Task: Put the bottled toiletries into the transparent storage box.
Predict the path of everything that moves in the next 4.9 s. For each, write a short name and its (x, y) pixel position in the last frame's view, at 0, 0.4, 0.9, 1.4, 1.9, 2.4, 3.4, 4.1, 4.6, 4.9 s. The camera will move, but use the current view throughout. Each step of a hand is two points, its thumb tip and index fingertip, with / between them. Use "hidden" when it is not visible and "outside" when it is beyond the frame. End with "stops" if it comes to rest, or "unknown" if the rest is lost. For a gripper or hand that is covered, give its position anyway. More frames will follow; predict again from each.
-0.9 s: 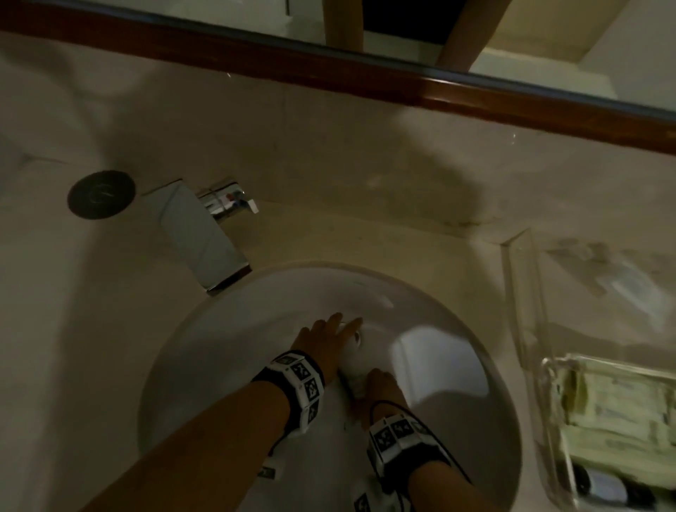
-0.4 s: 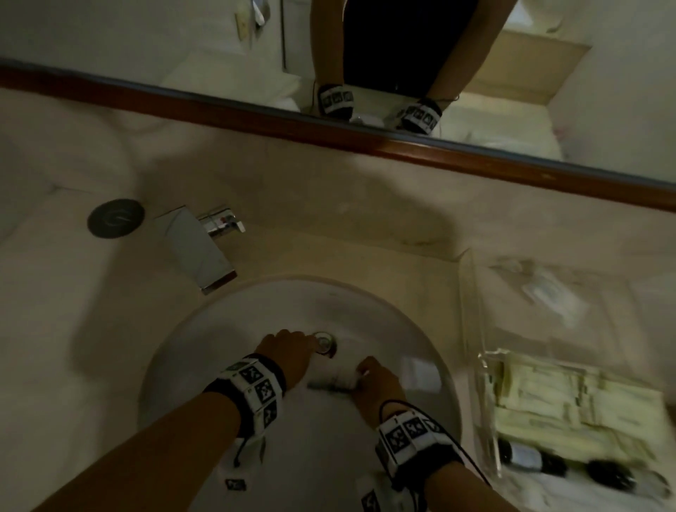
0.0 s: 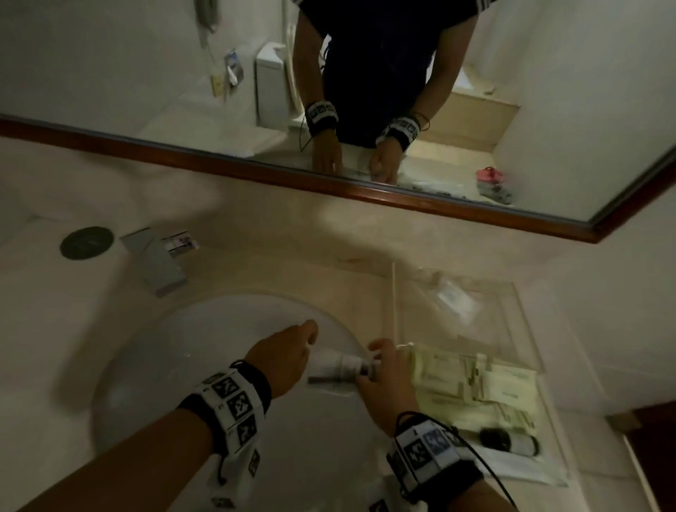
clear plastic packet with dark toiletry item: (339, 369) (462, 415) (472, 426) (465, 414) (486, 411) stops
small white sachet: (457, 300) (457, 300) (457, 300) (457, 300) (457, 300) (459, 299) (490, 342) (542, 430) (566, 428) (591, 433)
left hand: (305, 343)/(310, 345) (403, 390)/(420, 389) (431, 417)/(427, 392) (418, 402)/(416, 393) (435, 356)/(433, 341) (426, 313)/(439, 288) (465, 343)/(468, 333) (486, 442)/(490, 439) (501, 431)/(509, 404) (464, 440)/(447, 389)
right hand: (358, 378)/(364, 351) (479, 422)/(477, 403) (475, 431)/(471, 408) (471, 424)/(461, 416) (488, 379)/(485, 374) (452, 314)/(472, 289) (496, 347)/(486, 343) (530, 443)/(526, 437) (541, 437)/(529, 421) (543, 441)/(534, 406)

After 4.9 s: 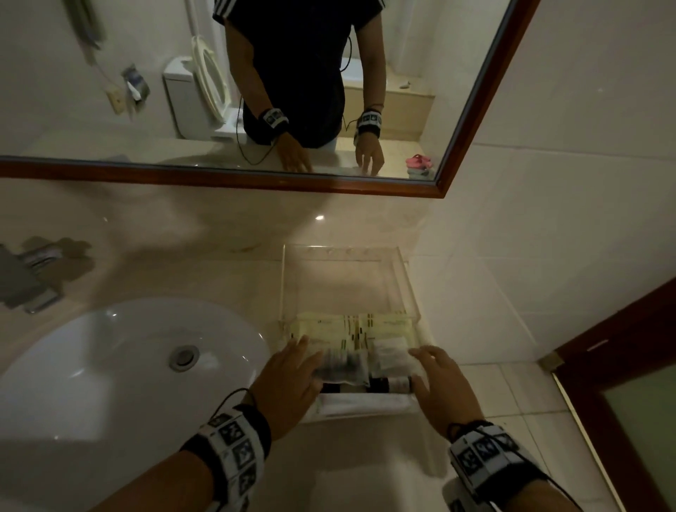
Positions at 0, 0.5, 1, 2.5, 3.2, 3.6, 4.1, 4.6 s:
transparent storage box drawer with toiletries: (354, 367) (354, 367) (354, 367) (350, 341) (351, 338) (351, 326) (347, 300) (344, 285)
left hand: (320, 383)/(325, 347) (347, 398)/(338, 354) (288, 369)/(291, 346) (343, 392)/(336, 344) (326, 392)/(340, 332) (325, 368)/(332, 328) (316, 332)/(326, 316) (318, 323)/(324, 286)
right hand: (409, 375)/(404, 347) (364, 379)/(374, 350) (426, 366)/(430, 360) (367, 361)/(378, 323) (380, 387)/(374, 323) (390, 393)/(383, 350) (386, 340)/(380, 327) (379, 319)/(378, 293)

